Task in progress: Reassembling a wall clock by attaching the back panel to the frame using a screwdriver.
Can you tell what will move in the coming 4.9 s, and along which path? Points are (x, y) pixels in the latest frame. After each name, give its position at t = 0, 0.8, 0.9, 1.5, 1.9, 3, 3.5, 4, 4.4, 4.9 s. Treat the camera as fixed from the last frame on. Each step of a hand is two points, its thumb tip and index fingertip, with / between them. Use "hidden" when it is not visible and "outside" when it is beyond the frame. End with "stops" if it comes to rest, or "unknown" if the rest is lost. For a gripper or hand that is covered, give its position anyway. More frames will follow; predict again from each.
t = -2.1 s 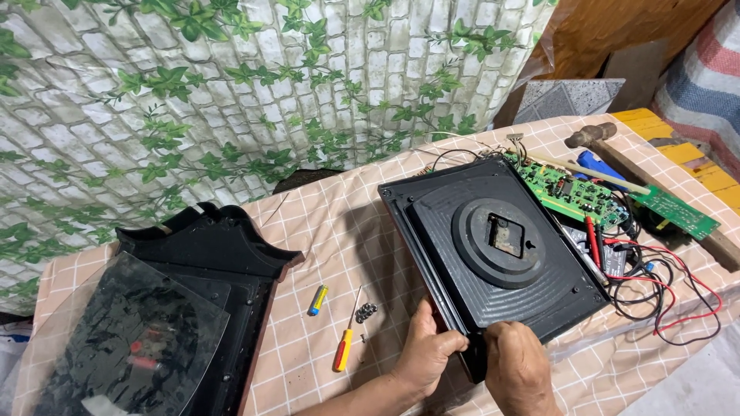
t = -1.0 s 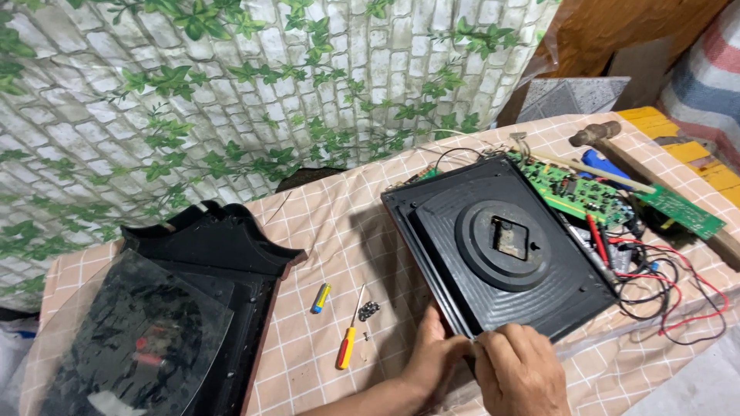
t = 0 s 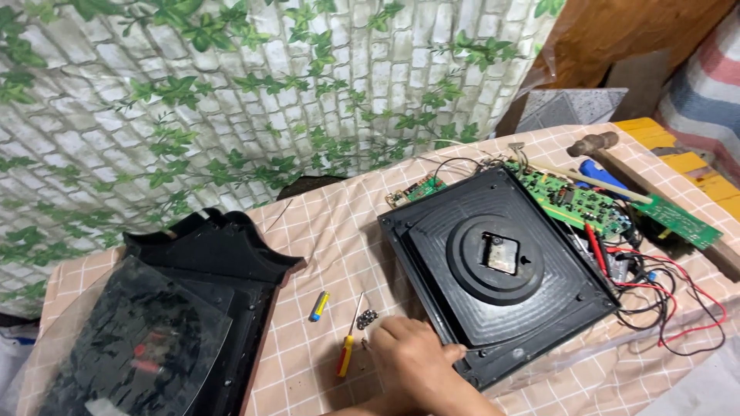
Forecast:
right hand: (381, 348)/(385, 346) (587, 319)/(578, 299) (584, 312)/(575, 294) (569, 298)/(565, 285) (556, 291)/(551, 283) (538, 308)/(551, 280) (534, 304)/(551, 280) (535, 306)/(549, 281) (537, 316)/(548, 281) (537, 318)/(546, 282)

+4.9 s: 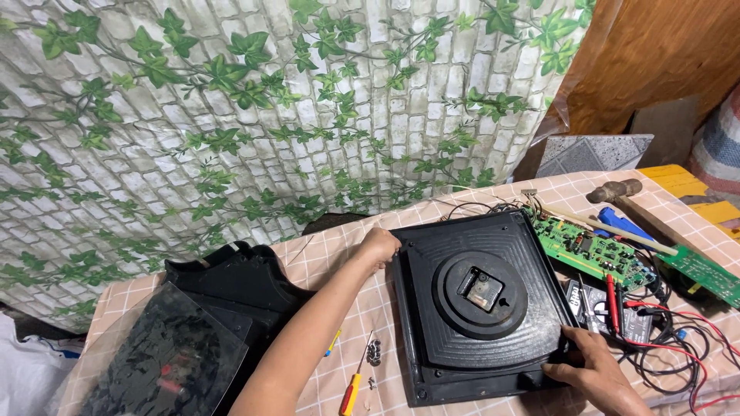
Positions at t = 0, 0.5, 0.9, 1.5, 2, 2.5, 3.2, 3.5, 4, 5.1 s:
square wall clock with maroon frame and black back: (479, 302) (479, 300) (479, 305) (482, 314) (485, 313) (489, 313) (482, 313) (477, 310) (470, 305) (464, 321)
left hand: (397, 244)/(400, 248) (394, 256)/(401, 234) (393, 237)/(394, 234) (385, 256)/(380, 246) (391, 266)/(382, 270) (394, 277)/(384, 266) (394, 268)/(389, 253) (390, 274)/(387, 254) (390, 267)/(384, 260) (383, 267)/(372, 262)
right hand: (548, 368)/(560, 329) (546, 368)/(560, 327) (550, 367)/(562, 327) (551, 357)/(564, 330) (553, 360)/(564, 329) (578, 351)/(585, 320) (568, 362)/(572, 326) (571, 362)/(572, 328) (529, 377)/(563, 326) outside/(597, 398)

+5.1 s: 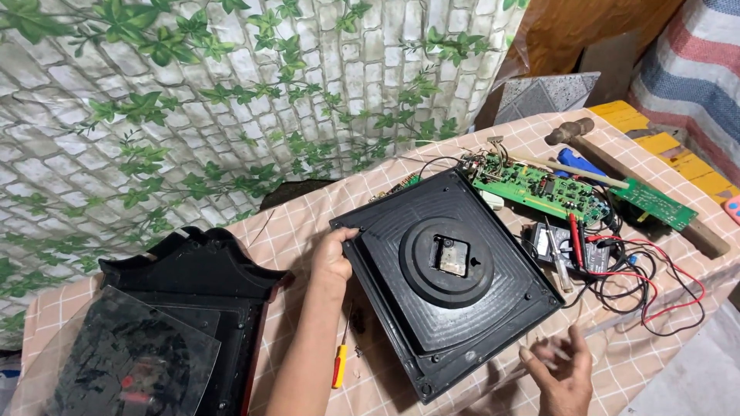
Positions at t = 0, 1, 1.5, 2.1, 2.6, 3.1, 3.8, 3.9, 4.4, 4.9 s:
square wall clock with maroon frame and black back: (445, 275) (439, 283) (442, 286) (448, 285) (450, 286) (454, 287) (455, 287) (455, 292) (450, 290) (449, 288)
left hand: (358, 233)/(345, 229) (419, 308)/(407, 253) (423, 368)/(433, 307) (422, 365)/(430, 318) (424, 366)/(429, 319) (426, 374)/(439, 340) (429, 409)/(442, 369) (439, 397)/(444, 367) outside/(437, 375) (438, 395)/(434, 376)
right hand: (528, 354)/(572, 329) (464, 351)/(476, 345) (463, 351)/(473, 332) (466, 350)/(474, 332) (464, 351)/(473, 334) (466, 351)/(477, 339) (471, 349)/(482, 335) (471, 350)/(484, 339) (539, 312)/(547, 322) (531, 299)/(549, 295)

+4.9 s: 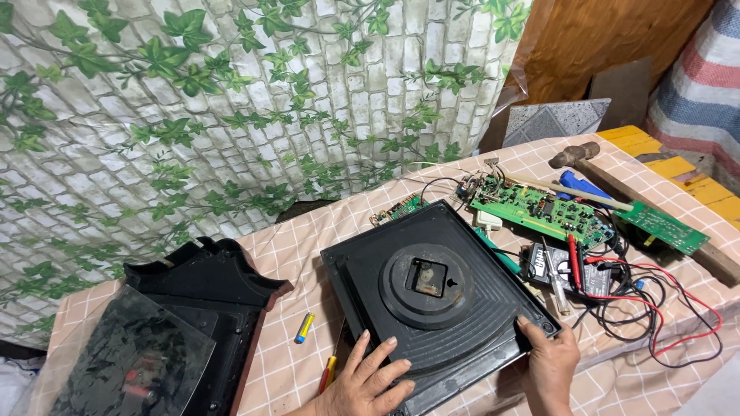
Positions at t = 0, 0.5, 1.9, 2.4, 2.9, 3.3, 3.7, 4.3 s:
square wall clock with maroon frame and black back: (434, 300) (429, 301) (424, 297) (420, 274) (411, 227) (355, 194) (309, 187) (331, 226)
green-handled soldering iron: (498, 252) (498, 252) (498, 252) (498, 252) (498, 252) (479, 242) (472, 244) (527, 293)
left hand: (410, 404)/(408, 385) (408, 407)/(408, 382) (387, 387)/(390, 373) (335, 355)/(350, 315) (319, 275)/(325, 264) (263, 230)/(263, 218) (194, 218)/(190, 229) (212, 242)/(209, 245)
right hand: (521, 318)/(541, 314) (553, 327)/(547, 326) (533, 325)/(536, 329) (578, 311)/(584, 304) (525, 289)/(533, 272) (489, 244)/(496, 248) (486, 250)/(491, 248) (534, 279)/(537, 279)

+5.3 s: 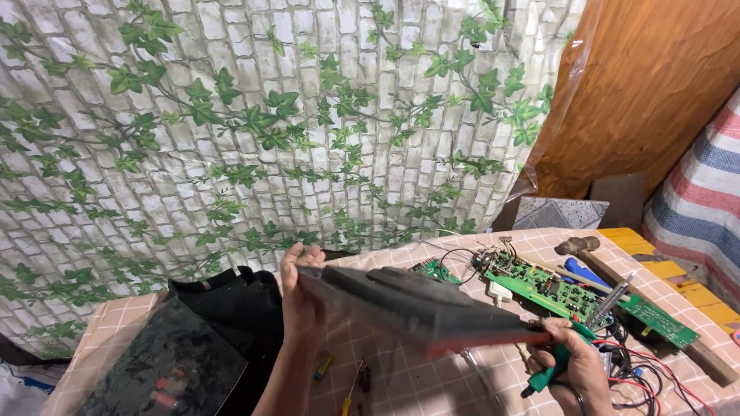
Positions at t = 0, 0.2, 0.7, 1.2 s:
square wall clock with maroon frame and black back: (419, 307) (421, 323) (383, 327) (391, 368)
green-handled soldering iron: (570, 344) (581, 353) (651, 376) outside
left hand: (286, 268)/(299, 250) (307, 273)/(347, 277) (297, 320)/(319, 319) (311, 349)/(332, 351)
right hand: (549, 327)/(550, 328) (546, 346)/(552, 335) (595, 345)/(583, 326) outside

